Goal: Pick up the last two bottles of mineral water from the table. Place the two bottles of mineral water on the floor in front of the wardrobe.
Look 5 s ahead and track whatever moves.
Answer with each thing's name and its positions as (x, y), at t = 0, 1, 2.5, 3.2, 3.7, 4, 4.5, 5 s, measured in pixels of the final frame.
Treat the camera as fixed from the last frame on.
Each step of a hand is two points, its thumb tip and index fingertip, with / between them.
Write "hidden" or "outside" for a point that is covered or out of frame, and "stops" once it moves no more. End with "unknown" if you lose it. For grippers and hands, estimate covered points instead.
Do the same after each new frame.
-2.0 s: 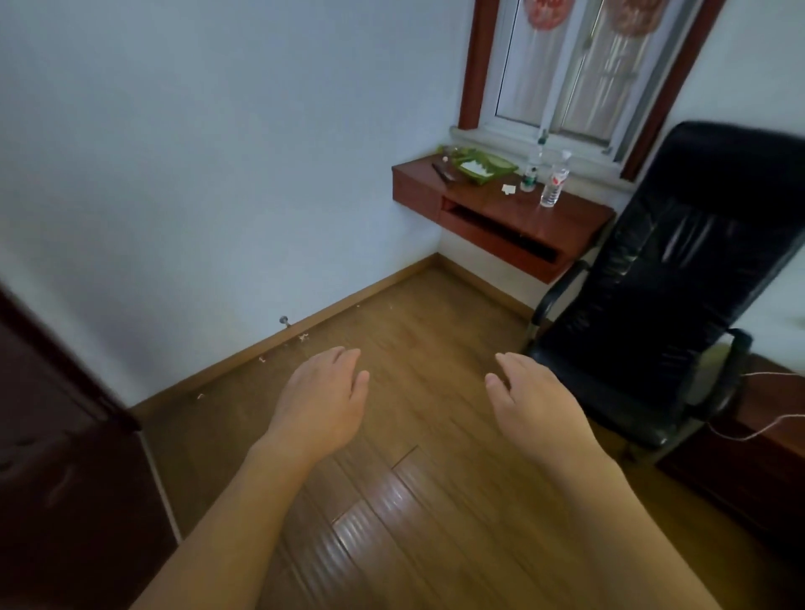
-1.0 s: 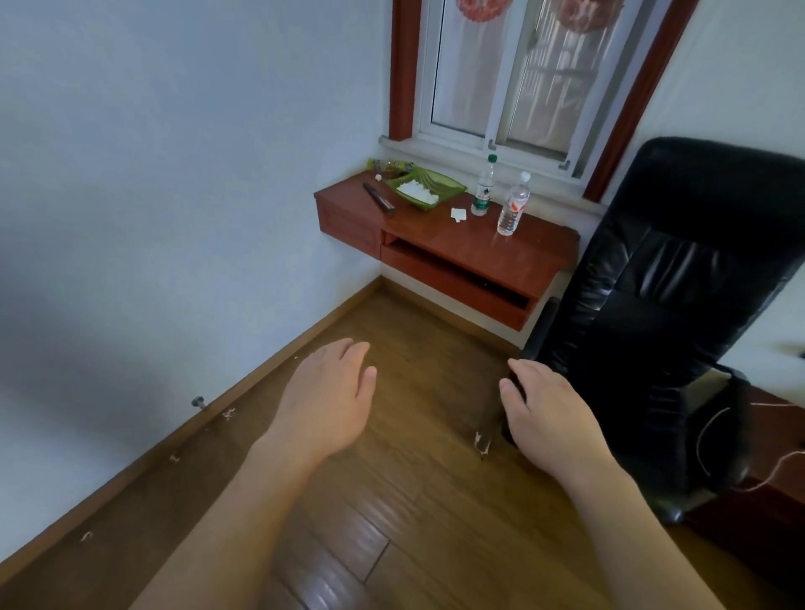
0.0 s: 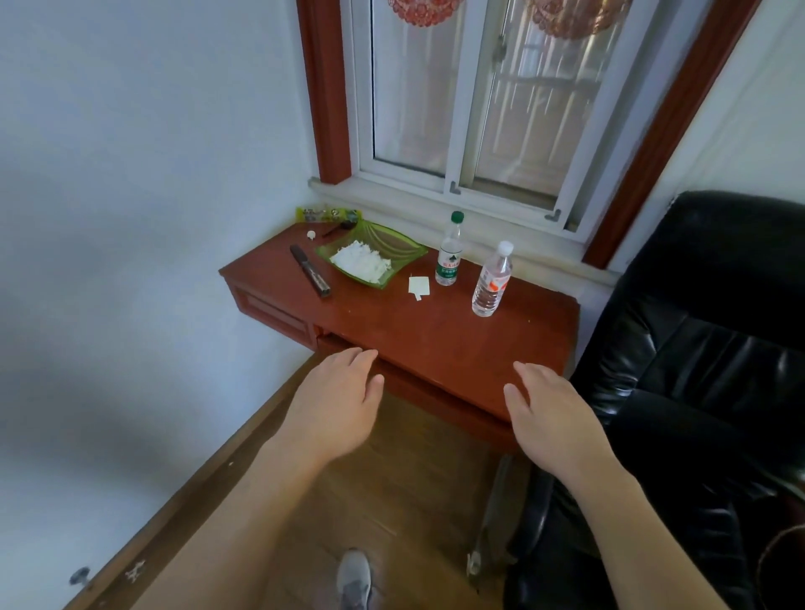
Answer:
green-capped water bottle: (449, 252) (449, 252) (459, 254) (525, 459) outside hidden hidden hidden
white-capped water bottle with red label: (492, 280) (492, 280) (500, 288) (563, 594) outside hidden hidden hidden
left hand: (381, 367)/(377, 337) (456, 218)/(459, 201) (470, 219)/(481, 210) (556, 441)/(590, 432) outside unknown
right hand: (509, 378)/(518, 355) (496, 238)/(510, 231) (506, 246)/(518, 233) (591, 551)/(624, 537) unknown

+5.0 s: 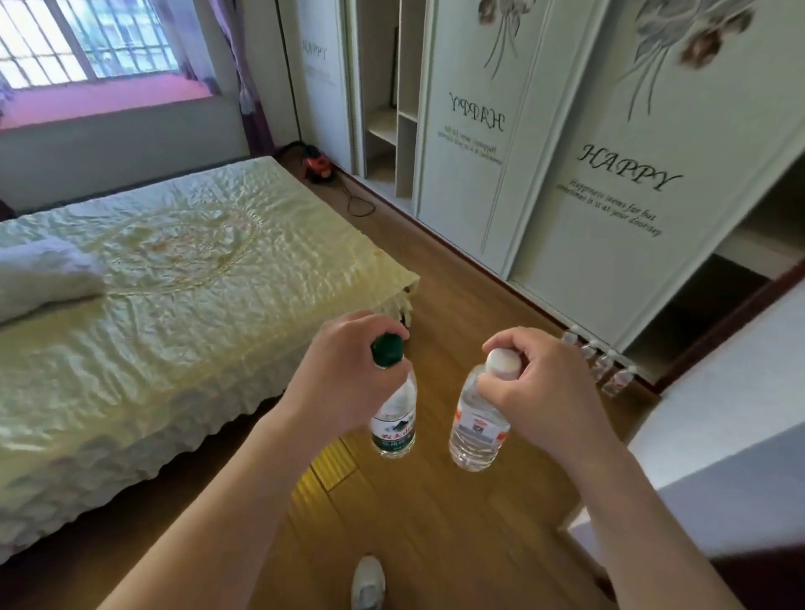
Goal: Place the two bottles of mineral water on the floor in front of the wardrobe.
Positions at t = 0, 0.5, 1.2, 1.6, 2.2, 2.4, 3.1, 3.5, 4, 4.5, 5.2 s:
green-capped water bottle: (392, 401) (445, 262) (526, 194) (544, 178) (578, 187) (580, 200) (545, 290) (541, 309) (540, 317) stops
white-capped water bottle with red label: (482, 414) (503, 282) (570, 208) (576, 194) (598, 198) (598, 210) (554, 297) (548, 316) (547, 323) (548, 325) (553, 326)
left hand: (404, 359)/(409, 339) (460, 236)/(465, 224) (538, 172)/(543, 163) (556, 158)/(563, 152) (590, 174)/(593, 170) (591, 189)/(594, 184) (551, 284)/(554, 282) (546, 303)/(548, 301) (544, 313)/(547, 311) (543, 313)/(549, 309) (566, 299)/(576, 290)
right hand: (480, 379)/(482, 356) (509, 255)/(516, 240) (576, 189)/(580, 176) (585, 177)/(590, 167) (603, 187)/(607, 179) (601, 200)/(605, 193) (556, 291)/(558, 288) (550, 310)/(553, 307) (550, 318)/(552, 314) (552, 319)/(557, 314) (576, 299)/(584, 293)

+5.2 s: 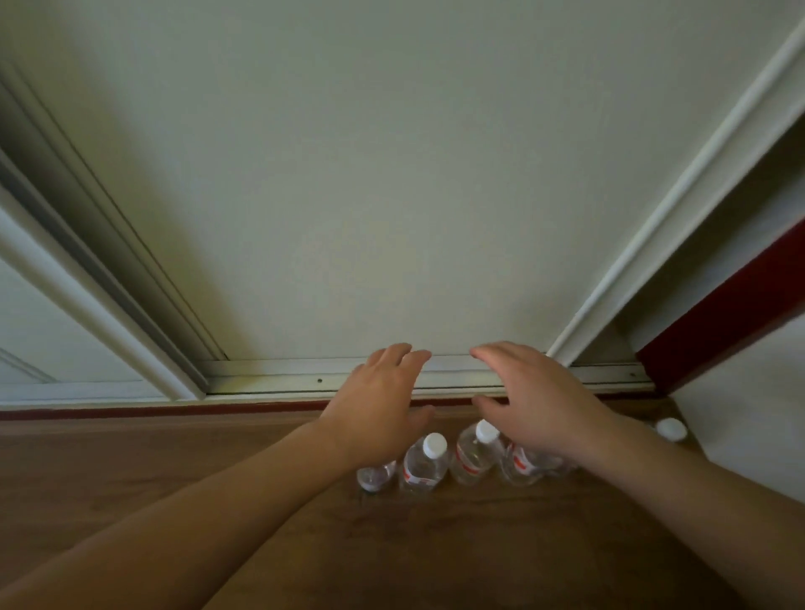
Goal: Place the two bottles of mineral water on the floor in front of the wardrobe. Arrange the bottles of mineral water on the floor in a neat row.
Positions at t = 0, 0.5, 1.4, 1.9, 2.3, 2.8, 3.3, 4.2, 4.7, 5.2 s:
white-capped water bottle with red label: (557, 463) (557, 463) (557, 463) (598, 451) (598, 453) (627, 465) (615, 465) (610, 469) (613, 463) (618, 468)
white-capped water bottle with red label: (657, 436) (657, 436) (657, 436) (653, 452) (652, 454) (674, 466) (666, 466) stops
left hand: (433, 401)/(431, 339) (600, 402)/(584, 330) (662, 434)/(647, 387) (626, 438)/(623, 408) (630, 436)/(625, 416) (659, 446)/(657, 426) (661, 455)/(647, 436) (645, 460)/(646, 446) (646, 456)/(642, 440) (654, 461)/(649, 446)
right hand: (470, 389)/(464, 338) (634, 382)/(638, 325) (695, 417)/(691, 383) (663, 433)/(654, 401) (658, 435)/(650, 411) (678, 447)/(670, 426) (672, 450)/(665, 431) (664, 450)/(657, 428) (666, 449)/(661, 428) (671, 451)/(663, 430)

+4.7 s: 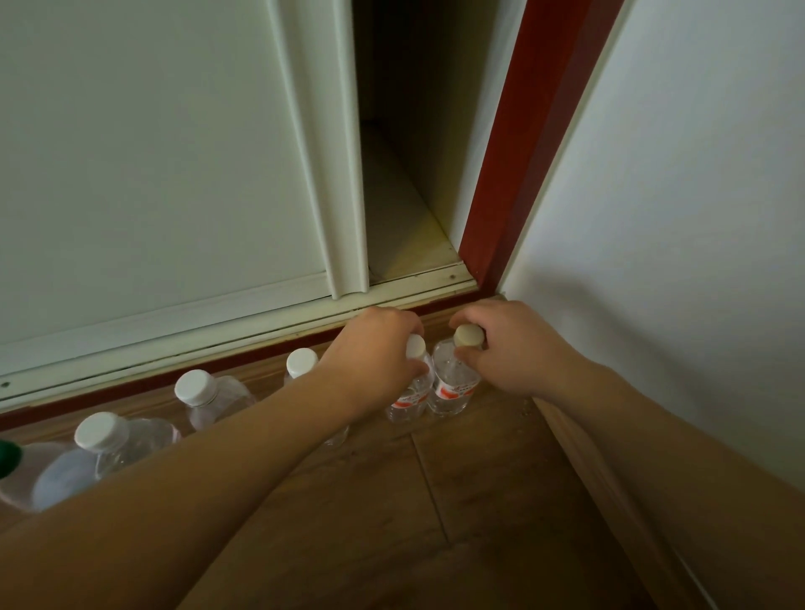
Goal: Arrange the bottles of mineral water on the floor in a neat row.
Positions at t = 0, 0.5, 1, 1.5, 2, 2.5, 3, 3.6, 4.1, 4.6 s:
white-capped water bottle with red label: (215, 399) (215, 399) (215, 399) (215, 399) (215, 399) (215, 399) (215, 399) (215, 399) (215, 399) (235, 428)
white-capped water bottle with red label: (410, 381) (415, 386) (417, 388) (417, 386) (416, 386) (417, 384) (415, 384) (408, 403) stops
left hand: (428, 360)/(422, 342) (435, 364)/(429, 346) (437, 363)/(433, 345) (436, 360)/(432, 341) (432, 362)/(429, 342) (438, 366)/(432, 335) (433, 365)/(426, 332) (424, 358)/(414, 309) (306, 368)/(295, 311) (225, 403)/(229, 347)
right hand: (451, 344)/(447, 322) (456, 345)/(450, 323) (461, 345)/(452, 323) (459, 343)/(452, 320) (458, 344)/(451, 317) (459, 345)/(452, 313) (460, 345)/(451, 311) (446, 335)/(436, 299) (332, 344)/(314, 296) (281, 382)/(261, 341)

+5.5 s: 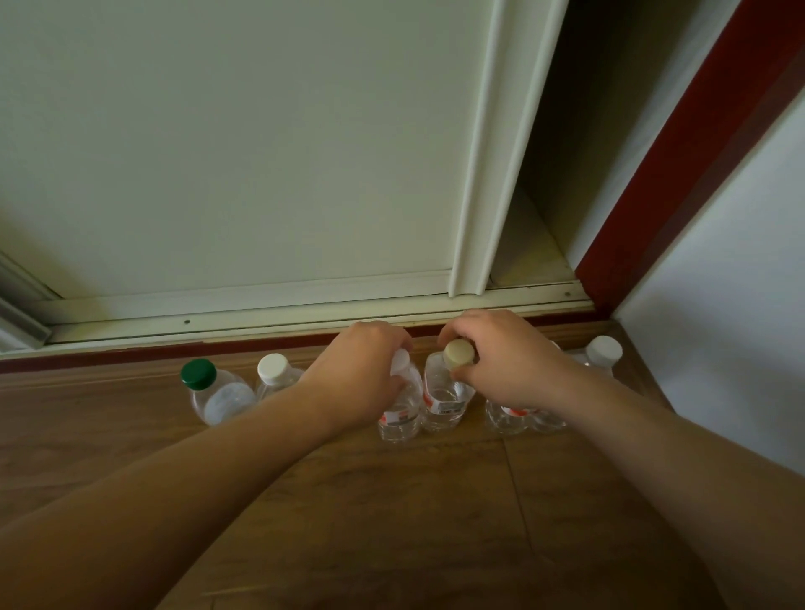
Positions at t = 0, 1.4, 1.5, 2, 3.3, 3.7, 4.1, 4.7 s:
white-capped water bottle with red label: (400, 399) (415, 397) (413, 396) (414, 396) (434, 399) stops
white-capped water bottle with red label: (448, 386) (465, 395) (463, 395) (465, 392) (480, 393) stops
left hand: (406, 369)/(416, 337) (440, 369)/(431, 348) (438, 371)/(430, 349) (419, 372)/(429, 347) (448, 376)/(453, 356) (449, 376)/(450, 348) (446, 379)/(450, 357) (446, 383)/(447, 361)
right hand: (453, 368)/(435, 344) (473, 374)/(459, 351) (468, 375)/(459, 350) (478, 372)/(457, 351) (487, 373)/(472, 347) stops

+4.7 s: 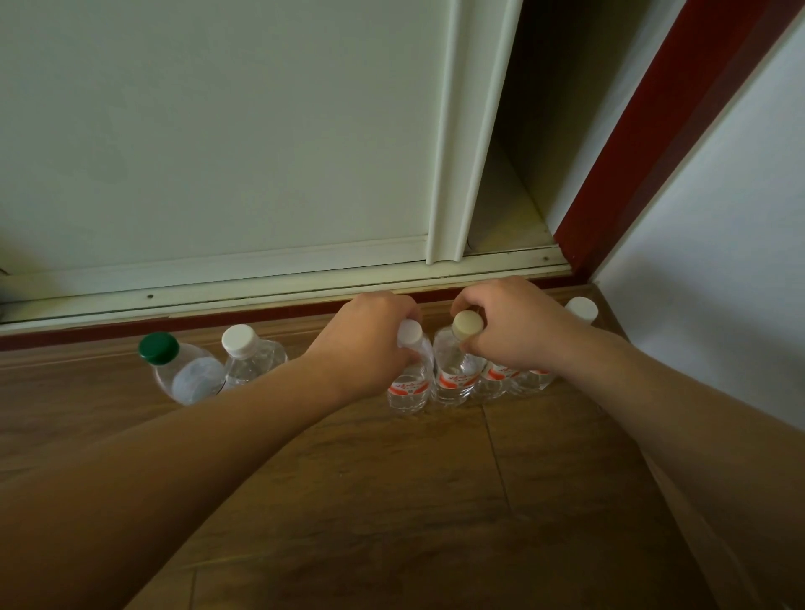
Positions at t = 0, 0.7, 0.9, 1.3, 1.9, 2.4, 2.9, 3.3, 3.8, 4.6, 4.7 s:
green-capped water bottle: (185, 370) (185, 370) (185, 370) (185, 370) (185, 370) (185, 370) (185, 370) (185, 370) (185, 370) (178, 387) (180, 385)
white-capped water bottle with red label: (253, 355) (253, 355) (253, 355) (253, 355) (253, 355) (253, 355) (253, 355) (253, 355) (253, 355) (240, 381) (242, 381)
white-capped water bottle with red label: (459, 360) (459, 359) (458, 359) (459, 359) (458, 359) (457, 359) (457, 381) stops
left hand: (421, 350)/(421, 328) (424, 348)/(426, 318) (425, 350)/(425, 311) (423, 352)/(422, 333) (421, 351)/(423, 320) (419, 351)/(422, 304) (417, 344)/(415, 298) (338, 343)/(338, 272) (159, 346)/(161, 275) (179, 361)/(182, 330) (182, 361)/(186, 330)
right hand: (461, 341)/(448, 314) (463, 340)/(447, 312) (462, 339)/(447, 310) (464, 341)/(446, 309) (462, 342)/(447, 309) (464, 340)/(447, 307) (453, 335)/(435, 294) (350, 331)/(331, 277) (201, 334)/(178, 284) (215, 360)/(216, 339) (221, 360)/(221, 336)

